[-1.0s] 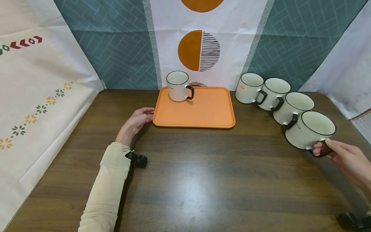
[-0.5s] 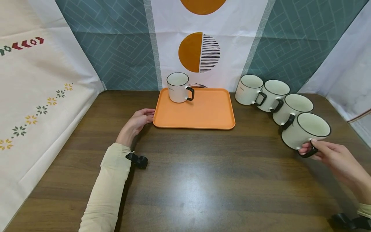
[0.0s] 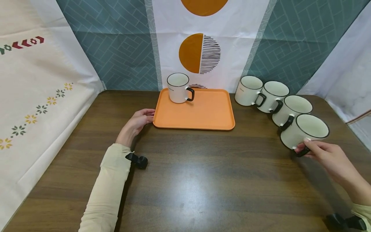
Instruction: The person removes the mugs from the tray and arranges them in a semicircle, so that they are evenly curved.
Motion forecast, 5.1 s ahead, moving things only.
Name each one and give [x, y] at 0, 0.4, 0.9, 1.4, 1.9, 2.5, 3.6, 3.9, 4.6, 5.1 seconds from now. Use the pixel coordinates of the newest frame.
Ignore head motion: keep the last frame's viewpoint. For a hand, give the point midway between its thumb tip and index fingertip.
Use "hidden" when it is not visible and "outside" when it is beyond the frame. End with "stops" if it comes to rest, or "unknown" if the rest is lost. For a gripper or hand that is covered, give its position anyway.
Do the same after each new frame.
white mug with black rim and handle: [179, 88] [179, 88] [179, 88] [179, 88] [179, 88] [179, 88] [180, 90] [181, 91] [192, 93] [201, 88]
right hand: [298, 145] [312, 142] [290, 112] [242, 94] [211, 90] [192, 87] [186, 93] [188, 94] [201, 93] [213, 92]

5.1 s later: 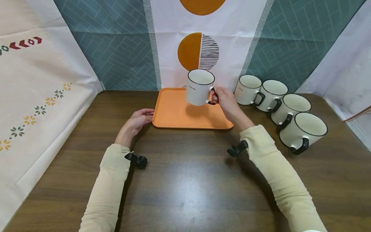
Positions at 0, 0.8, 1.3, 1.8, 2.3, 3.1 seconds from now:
white mug with black rim and handle: [200, 88] [230, 103] [249, 116] [259, 126] [260, 129] [275, 138]
right hand: [212, 91] [244, 108] [263, 124] [274, 136] [274, 141] [289, 154]

